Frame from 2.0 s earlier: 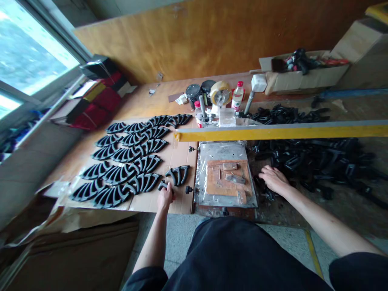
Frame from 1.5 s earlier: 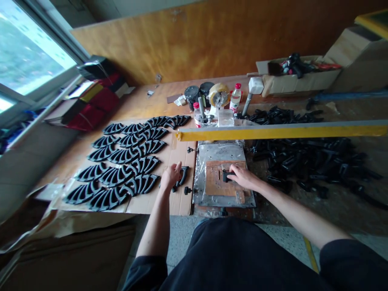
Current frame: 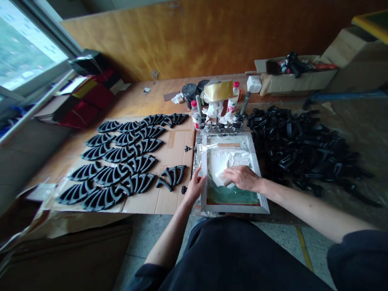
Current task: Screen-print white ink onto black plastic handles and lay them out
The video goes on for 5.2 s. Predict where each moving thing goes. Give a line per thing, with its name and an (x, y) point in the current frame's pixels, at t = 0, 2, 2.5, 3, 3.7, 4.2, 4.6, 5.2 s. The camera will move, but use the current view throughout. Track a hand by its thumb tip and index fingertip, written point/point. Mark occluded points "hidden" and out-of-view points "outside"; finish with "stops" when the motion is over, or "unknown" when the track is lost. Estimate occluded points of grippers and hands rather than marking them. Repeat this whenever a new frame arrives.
hinged screen-printing frame: (230, 173) (272, 130) (272, 130) (238, 173) (231, 172) (233, 174) (264, 147) (263, 120)
ink-covered squeegee: (229, 178) (223, 115) (223, 115) (223, 115) (232, 178) (225, 154) (224, 118) (224, 118)
black plastic handle: hidden (260, 148) (224, 173) hidden hidden hidden (221, 174) (175, 185)
right hand: (231, 175)/(226, 178) (265, 155)/(263, 156) (227, 172)/(222, 171) (263, 148)/(258, 146) (234, 178)/(230, 182) (223, 159)/(217, 149) (259, 141)/(258, 145) (189, 186)/(192, 186)

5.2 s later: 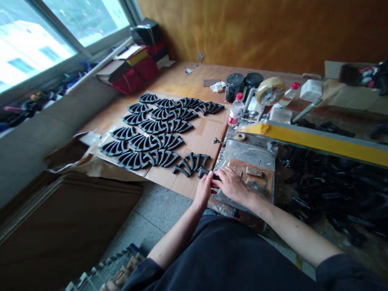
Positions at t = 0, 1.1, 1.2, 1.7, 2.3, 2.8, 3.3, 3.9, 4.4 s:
black plastic handle: (204, 161) (204, 161) (204, 161) (198, 161) (197, 161) (196, 159) (197, 157) (197, 157) (196, 133)
black plastic handle: (198, 161) (198, 161) (198, 161) (191, 162) (190, 161) (190, 161) (191, 159) (191, 158) (189, 132)
black plastic handle: (192, 162) (180, 162) (180, 162) (180, 162) (181, 162) (182, 161) (183, 160) (182, 160) (181, 132)
black plastic handle: (186, 165) (173, 168) (173, 167) (174, 165) (176, 166) (176, 166) (178, 165) (177, 165) (175, 135)
black plastic handle: (207, 175) (198, 154) (200, 151) (198, 152) (199, 153) (200, 152) (201, 151) (201, 152) (200, 131)
left hand: (211, 172)/(215, 181) (189, 167)/(187, 166) (190, 166)/(188, 166) (193, 167)/(189, 161) (193, 171)/(191, 164) (199, 169)/(193, 159) (198, 165)/(197, 164) (199, 164)/(196, 164) (196, 141)/(192, 138)
right hand: (215, 179)/(217, 179) (195, 163)/(197, 163) (196, 160)/(199, 160) (195, 162)/(196, 160) (197, 163)/(196, 160) (196, 161)/(196, 159) (197, 160)/(196, 155) (196, 160)/(196, 155) (200, 168)/(199, 164)

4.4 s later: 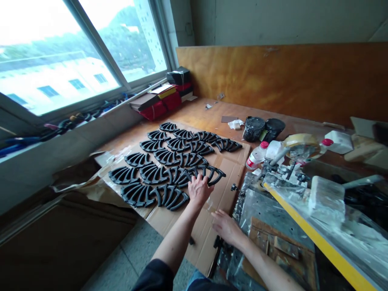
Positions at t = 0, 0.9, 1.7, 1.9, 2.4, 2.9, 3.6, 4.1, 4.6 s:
hinged screen-printing frame: (333, 222) (333, 222) (333, 222) (333, 222) (333, 222) outside (304, 274) outside outside
ink-covered squeegee: (327, 200) (327, 200) (327, 200) (327, 200) (327, 200) (327, 200) outside outside hidden
black plastic handle: (212, 173) (229, 159) stops
black plastic handle: (204, 171) (224, 159) stops
black plastic handle: (197, 171) (219, 158) stops
black plastic handle: (190, 175) (214, 158) stops
black plastic handle: (191, 240) (191, 240) (221, 218) (225, 218) outside stops
black plastic handle: (218, 174) (236, 161) stops
black plastic handle: hidden hidden outside outside (299, 278) hidden hidden hidden (308, 283)
left hand: (212, 186)/(208, 181) (224, 186)/(223, 180) (215, 220)/(216, 210) (219, 218)/(219, 204) (255, 210)/(251, 199) (278, 257)/(273, 244) (256, 251)/(249, 230) (265, 258)/(254, 232) (297, 236)/(293, 223)
right hand: (214, 223)/(212, 215) (219, 222)/(216, 218) (370, 287)/(365, 276) (339, 275)/(336, 263) (277, 275)/(276, 253) outside/(371, 265) outside (308, 251)/(305, 230) (309, 266)/(313, 269)

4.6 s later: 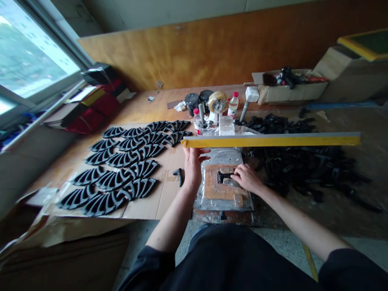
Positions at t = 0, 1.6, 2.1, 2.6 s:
hinged screen-printing frame: (268, 141) (238, 176) (244, 162) (240, 173)
black plastic handle: (226, 175) (173, 179) stops
left hand: (194, 147)/(202, 145) (200, 172)/(206, 172) (194, 154)/(203, 153) (199, 169)/(205, 169)
right hand: (236, 171)/(239, 172) (257, 158)/(249, 156) (222, 182)/(223, 173) (266, 155)/(263, 151)

